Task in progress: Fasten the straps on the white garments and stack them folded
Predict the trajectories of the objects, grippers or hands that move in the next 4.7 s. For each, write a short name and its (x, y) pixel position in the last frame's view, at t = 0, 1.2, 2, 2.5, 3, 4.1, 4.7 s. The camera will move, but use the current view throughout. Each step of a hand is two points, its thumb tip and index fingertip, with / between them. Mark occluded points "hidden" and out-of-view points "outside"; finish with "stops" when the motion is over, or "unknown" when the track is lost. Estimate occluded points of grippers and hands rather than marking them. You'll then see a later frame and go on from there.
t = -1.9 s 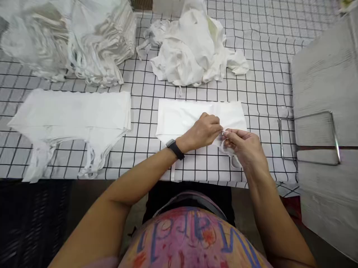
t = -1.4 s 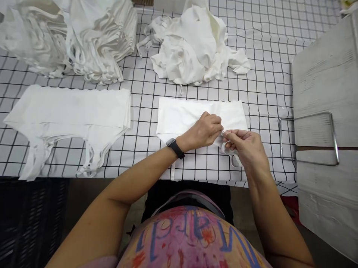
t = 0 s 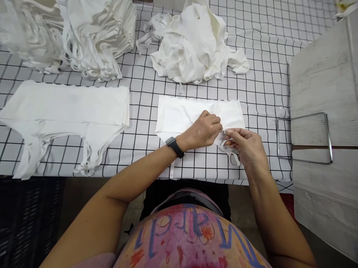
white strappy bra top: (199, 117) (200, 117) (199, 117) (199, 117) (199, 117) (212, 132) (208, 132)
left hand: (219, 128)/(216, 135) (221, 129)/(217, 135) (220, 129)/(213, 138) (221, 128)/(213, 138) (223, 129)/(214, 137) (182, 138)/(187, 136) (181, 160)/(182, 146)

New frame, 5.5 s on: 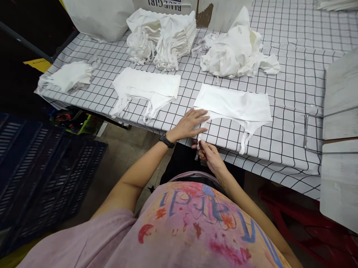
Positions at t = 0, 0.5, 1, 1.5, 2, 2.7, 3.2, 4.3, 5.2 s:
white strappy bra top: (233, 108) (231, 107) (230, 109) (230, 108) (231, 107) (233, 104) (233, 101) stops
left hand: (207, 131)/(210, 118) (208, 130)/(210, 118) (208, 130)/(210, 118) (208, 130)/(210, 119) (207, 120)/(209, 115) (213, 108)/(214, 111) (219, 107)/(216, 109) (219, 106)/(211, 115) (214, 111)/(218, 111)
right hand: (199, 139)/(194, 145) (199, 150)/(197, 155) (215, 175)/(213, 182) (231, 182)/(223, 179) (224, 151)/(217, 148) (221, 116)/(217, 121) (217, 105)/(216, 114) (215, 108)/(216, 115) (234, 106)/(230, 113)

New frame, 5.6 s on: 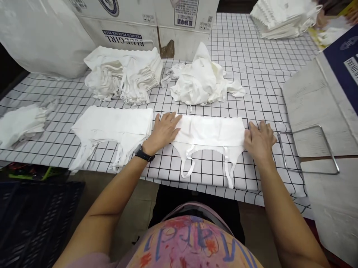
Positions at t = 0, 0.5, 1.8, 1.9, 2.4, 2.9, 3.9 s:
white strappy bra top: (209, 135) (210, 134) (239, 202) (218, 181) (208, 138) (207, 140) (210, 142)
left hand: (180, 128)/(182, 117) (175, 116)/(175, 114) (147, 152)/(149, 139) (160, 144)/(166, 135) (173, 121)/(179, 117) (225, 155)/(234, 144) (177, 138)/(177, 125)
right hand: (245, 129)/(246, 122) (240, 119)/(243, 121) (330, 168)/(337, 157) (270, 156)/(272, 151) (242, 125)/(242, 122) (230, 177)/(223, 162) (230, 175)/(227, 166)

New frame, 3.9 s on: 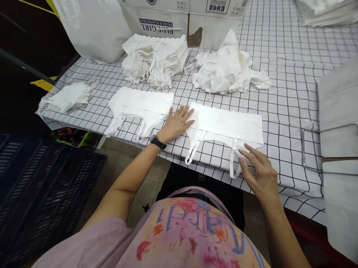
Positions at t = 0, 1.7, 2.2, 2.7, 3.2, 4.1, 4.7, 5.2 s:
white strappy bra top: (225, 127) (130, 161) (141, 113) (146, 108) (147, 110) (141, 107) stops
left hand: (192, 121)/(194, 110) (37, 134)/(34, 132) (108, 90)/(107, 91) (120, 88)/(118, 89) (123, 89)/(120, 89) (111, 125)/(114, 124) (115, 130)/(114, 130) (112, 131)/(111, 131)
right hand: (240, 158)/(238, 150) (179, 138)/(184, 140) (159, 103)/(165, 107) (167, 96)/(170, 100) (169, 96)/(171, 100) (125, 106)/(122, 103) (122, 113)/(121, 111) (124, 114)/(121, 111)

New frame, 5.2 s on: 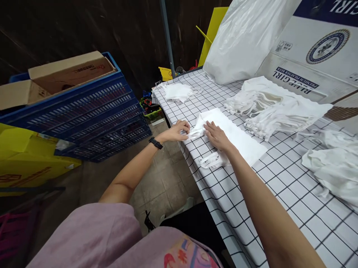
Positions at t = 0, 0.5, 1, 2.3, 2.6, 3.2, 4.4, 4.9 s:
left hand: (188, 138)/(187, 137) (188, 134)/(186, 135) (189, 131)/(190, 126) (186, 142)/(182, 141) (184, 136)/(182, 140) (186, 139)/(183, 137) (182, 135)/(183, 133) (199, 152)/(197, 152)

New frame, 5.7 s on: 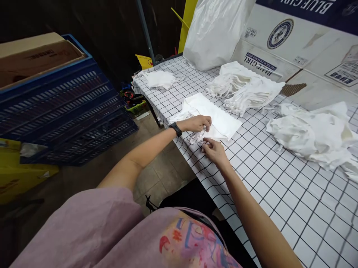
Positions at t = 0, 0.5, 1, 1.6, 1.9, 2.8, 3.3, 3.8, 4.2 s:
white strappy bra top: (208, 119) (208, 119) (208, 118) (209, 112) stops
white strappy bra top: hidden hidden hidden hidden (338, 130) outside outside outside hidden
left hand: (200, 127)/(208, 134) (204, 129)/(208, 134) (204, 130)/(208, 134) (224, 137)/(228, 140) (276, 152)/(283, 157) outside outside unknown
right hand: (204, 145)/(200, 140) (198, 155)/(196, 149) (190, 153)/(190, 146) (237, 178)/(229, 172) (303, 169)/(294, 165) outside outside outside unknown

